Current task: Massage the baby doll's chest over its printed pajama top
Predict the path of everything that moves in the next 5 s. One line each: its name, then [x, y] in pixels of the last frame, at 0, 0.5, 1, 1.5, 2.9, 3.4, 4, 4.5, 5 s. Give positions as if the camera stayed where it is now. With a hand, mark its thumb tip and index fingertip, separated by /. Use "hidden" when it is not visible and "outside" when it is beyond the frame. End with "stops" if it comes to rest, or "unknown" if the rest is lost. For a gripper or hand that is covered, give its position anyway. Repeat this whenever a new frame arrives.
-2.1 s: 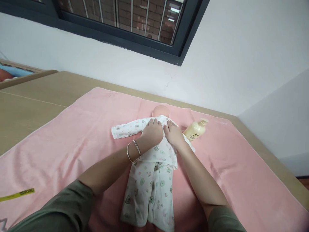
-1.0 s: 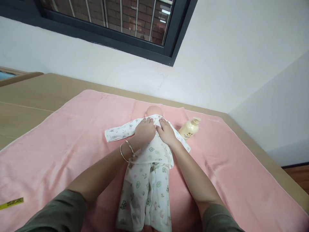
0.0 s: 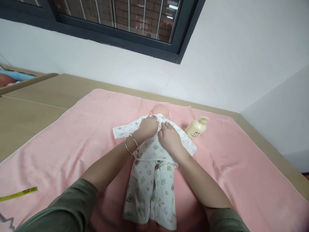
left hand: [157, 121]/[156, 121] [156, 123]/[156, 124] [160, 128]/[159, 123] [157, 122]/[156, 118] [159, 125]/[157, 118] [157, 124]/[157, 118] [156, 121]/[155, 116] [159, 127]/[159, 123] [161, 131]/[163, 123]
right hand: [161, 129]/[161, 122] [160, 129]/[162, 121] [166, 122]/[163, 119] [162, 126]/[161, 120] [163, 123]/[164, 117] [162, 128]/[160, 122] [162, 132]/[159, 123] [162, 128]/[162, 120] [165, 123]/[163, 118]

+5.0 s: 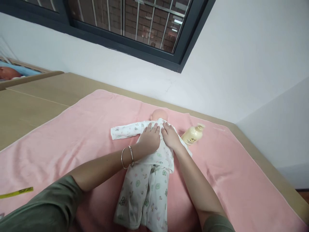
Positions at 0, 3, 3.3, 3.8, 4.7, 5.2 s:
baby doll in printed pajamas: [151, 160] [150, 154] [151, 154] [151, 155] [165, 161] [162, 162]
right hand: [163, 127]/[161, 122] [153, 133]/[152, 126] [153, 134]/[152, 126] [153, 133]/[152, 126] [159, 129]/[158, 121] [154, 132]/[154, 124]

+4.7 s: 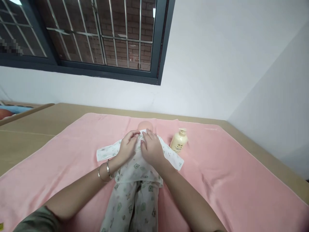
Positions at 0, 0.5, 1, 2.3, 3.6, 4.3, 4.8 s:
baby doll in printed pajamas: [139, 174] [135, 176] [136, 181] [108, 174] stops
left hand: [137, 135]/[139, 133] [135, 133]/[137, 131] [156, 124]/[160, 127] [139, 129]/[149, 129] [136, 148]/[147, 158] [145, 175]/[147, 145] unknown
right hand: [141, 142]/[140, 133] [137, 146]/[137, 137] [167, 127]/[168, 114] [171, 132]/[177, 125] [138, 160]/[129, 143] [149, 159]/[140, 160] unknown

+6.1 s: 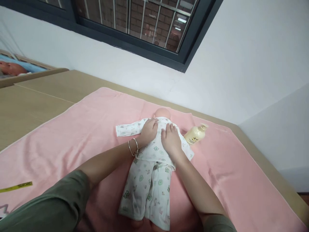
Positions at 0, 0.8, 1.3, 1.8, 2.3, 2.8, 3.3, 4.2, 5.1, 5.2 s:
left hand: [157, 121]/[160, 122] [156, 120]/[160, 123] [156, 120]/[160, 123] [156, 120]/[160, 123] [159, 123]/[160, 121] [160, 128]/[159, 122] [160, 129]/[159, 122] unknown

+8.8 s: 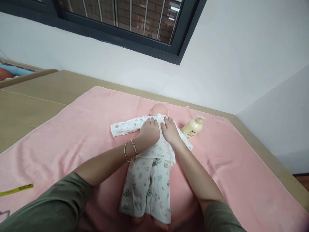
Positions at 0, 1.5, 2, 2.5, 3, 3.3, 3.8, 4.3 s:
left hand: [156, 128]/[157, 121] [155, 122]/[156, 118] [155, 121]/[156, 119] [157, 123]/[156, 118] [157, 127]/[155, 119] [156, 124]/[157, 121] [155, 121]/[155, 117] [154, 120]/[154, 115]
right hand: [162, 121]/[164, 116] [159, 122]/[160, 117] [158, 128]/[159, 120] [162, 122]/[159, 118] [161, 125]/[157, 120] [160, 125]/[159, 119] [161, 120]/[158, 116] [160, 122]/[158, 114]

